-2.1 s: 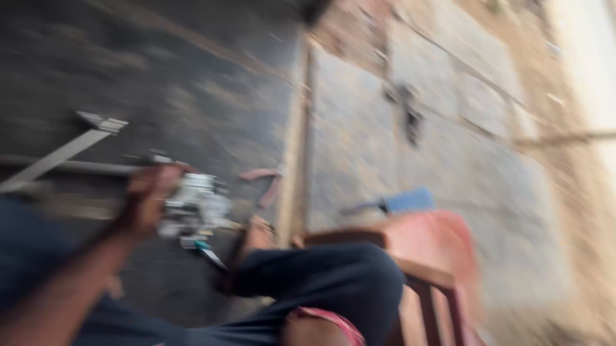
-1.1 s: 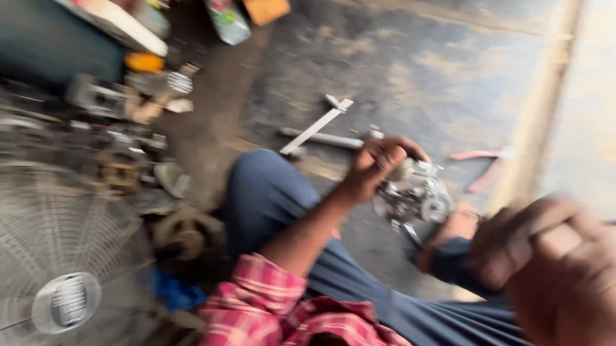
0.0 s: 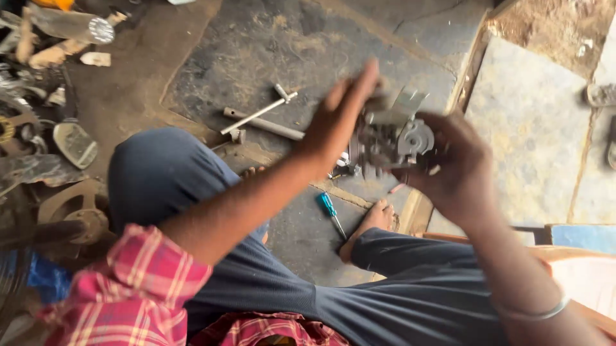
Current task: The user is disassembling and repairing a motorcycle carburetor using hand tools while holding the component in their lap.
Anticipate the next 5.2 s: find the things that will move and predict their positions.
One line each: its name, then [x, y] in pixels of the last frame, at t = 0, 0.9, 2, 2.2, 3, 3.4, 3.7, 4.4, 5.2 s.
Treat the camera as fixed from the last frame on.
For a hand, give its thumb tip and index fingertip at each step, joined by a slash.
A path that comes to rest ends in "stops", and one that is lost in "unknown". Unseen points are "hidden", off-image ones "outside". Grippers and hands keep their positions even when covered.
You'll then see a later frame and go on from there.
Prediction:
silver carburetor body: [390, 133] [385, 189] [381, 197] [380, 198] [378, 197] [377, 197] [378, 196] stops
round metal throttle pulley with shaft: [416, 140] [401, 196] [397, 206] [397, 205] [415, 208] [415, 206] [414, 205] [416, 204] [434, 197]
left hand: [368, 79]/[382, 94] [395, 174]/[385, 163] [396, 188]/[382, 171] [396, 187]/[382, 171] [393, 186]/[379, 172] stops
right hand: [389, 175]/[414, 123] [405, 218]/[410, 183] [398, 224]/[398, 192] [397, 221]/[398, 190] [412, 220]/[409, 187] [425, 211]/[423, 197] [431, 207]/[422, 197] [431, 203]/[416, 195] [441, 191]/[425, 195]

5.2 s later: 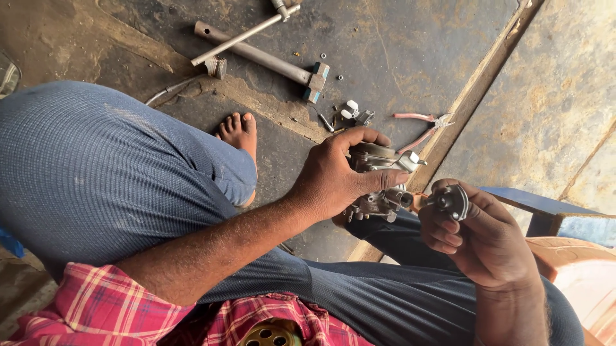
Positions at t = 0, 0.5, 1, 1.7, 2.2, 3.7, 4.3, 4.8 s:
silver carburetor body: [378, 185] [378, 180] [377, 178] [379, 179] [380, 172] [378, 173] [377, 175] [381, 171]
round metal throttle pulley with shaft: [449, 203] [432, 197] [417, 201] [412, 210] [411, 211] [410, 207] [403, 208] [419, 191]
left hand: [402, 182]/[384, 151] [398, 179]/[384, 142] [397, 177]/[386, 139] [397, 181]/[383, 135] [401, 187]/[390, 128] [394, 202]/[384, 139] [390, 204]/[386, 141] [403, 187]/[382, 140]
right hand: [462, 198]/[439, 198] [454, 194]/[435, 194] [438, 200]/[425, 194] [423, 214]/[416, 192] [423, 220]/[416, 203] [425, 209]/[417, 197] [419, 207]/[411, 198] [417, 213]/[423, 181]

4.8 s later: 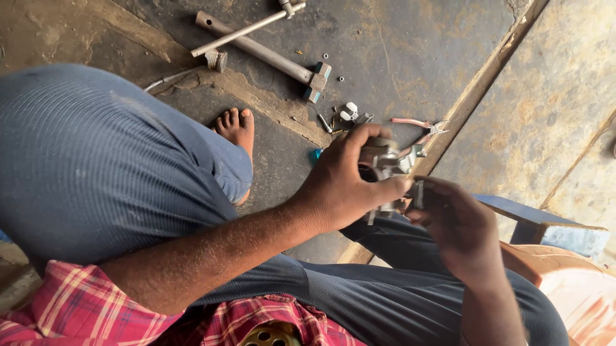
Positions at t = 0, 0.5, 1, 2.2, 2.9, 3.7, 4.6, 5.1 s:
silver carburetor body: [384, 173] [420, 170] [424, 176] [418, 176] [417, 180] [428, 186] [424, 185] [417, 196]
round metal throttle pulley with shaft: [417, 194] [470, 189] [468, 191] [495, 195] [484, 190] [474, 201] [487, 197] [468, 203]
left hand: [405, 189]/[385, 143] [445, 232]/[422, 110] [449, 242]/[431, 119] [436, 245]/[430, 125] [424, 244]/[436, 127] [438, 244]/[465, 187] [426, 245]/[455, 172] [417, 260]/[449, 171]
right hand: [414, 216]/[422, 185] [466, 209]/[467, 179] [454, 211]/[461, 177] [498, 220]/[486, 190] [504, 210]/[482, 196] [479, 204]/[482, 178] [453, 205]/[478, 170] [452, 214]/[470, 176]

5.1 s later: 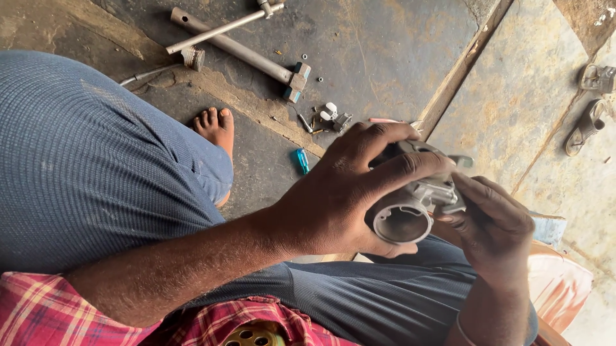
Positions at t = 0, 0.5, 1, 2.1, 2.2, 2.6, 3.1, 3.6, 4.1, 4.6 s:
silver carburetor body: [411, 194] [410, 194] [398, 177] [305, 189] [312, 175] [270, 148] [281, 160] [255, 150] [280, 177] [286, 175]
round metal throttle pulley with shaft: [453, 200] [451, 204] [476, 216] [362, 208] [360, 205] [353, 190] [347, 195] hidden hidden hidden
left hand: [410, 257]/[443, 169] [412, 257]/[434, 154] [401, 237]/[411, 135] [278, 222]/[268, 120] [285, 178]/[269, 102] [312, 235]/[265, 178] [321, 237]/[277, 187] [298, 222]/[275, 186] [300, 253]/[277, 211] [302, 241]/[282, 217]
right hand: [439, 211]/[454, 174] [433, 220]/[463, 184] [452, 233]/[469, 194] [359, 232]/[364, 186] [348, 222]/[355, 174] [297, 200]/[321, 167] [306, 198]/[330, 176] [298, 202]/[294, 169] [296, 234]/[303, 198] [331, 237]/[305, 228]

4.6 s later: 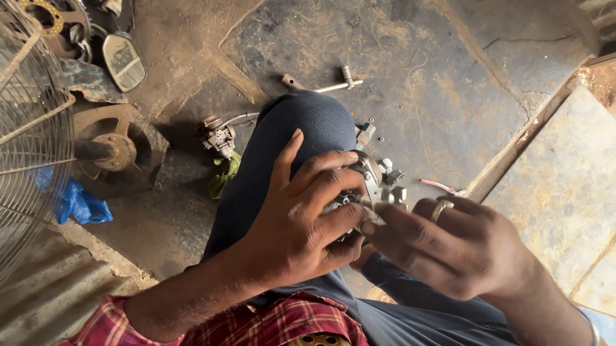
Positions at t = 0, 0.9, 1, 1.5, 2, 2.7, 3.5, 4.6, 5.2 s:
silver carburetor body: [361, 190] [356, 196] [360, 196] [359, 195] [367, 201] [360, 207] [359, 216] [358, 211] [348, 209]
left hand: [365, 244]/[354, 220] [372, 245]/[357, 221] [369, 242]/[359, 223] [370, 239]/[367, 223] [370, 244]/[372, 227] [361, 238]/[358, 229] [359, 269]/[365, 241] [372, 272]/[368, 253] [371, 268]/[361, 255]
right hand: [392, 241]/[375, 227] [387, 252]/[373, 220] [384, 253]/[376, 220] [377, 250]/[383, 225] [392, 259]/[378, 246] [384, 250]/[376, 239] [366, 270]/[371, 251] [371, 267]/[384, 244] [372, 273]/[371, 260]

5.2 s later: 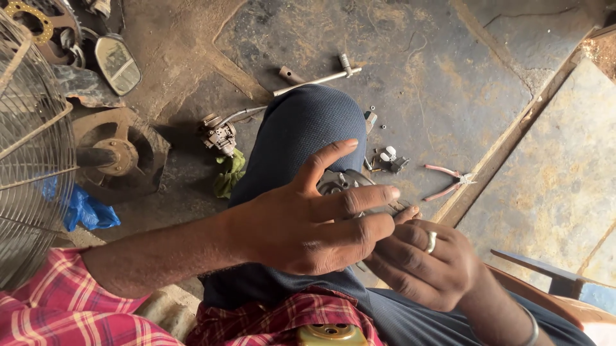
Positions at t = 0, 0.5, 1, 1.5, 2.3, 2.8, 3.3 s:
silver carburetor body: [346, 195] [348, 198] [343, 219] [342, 219] [355, 200] [350, 230] [357, 294]
left hand: [373, 254]/[362, 241] [358, 261]/[353, 248] [338, 280]/[334, 267] [346, 281]/[343, 266] [345, 231]/[356, 208] [356, 242]/[369, 214] [369, 289]/[384, 270]
right hand: [374, 259]/[373, 245] [364, 252]/[378, 249] [354, 283]/[359, 279] [361, 275]/[365, 272] [354, 236]/[370, 206] [372, 224]/[384, 204] [374, 291]/[373, 267]

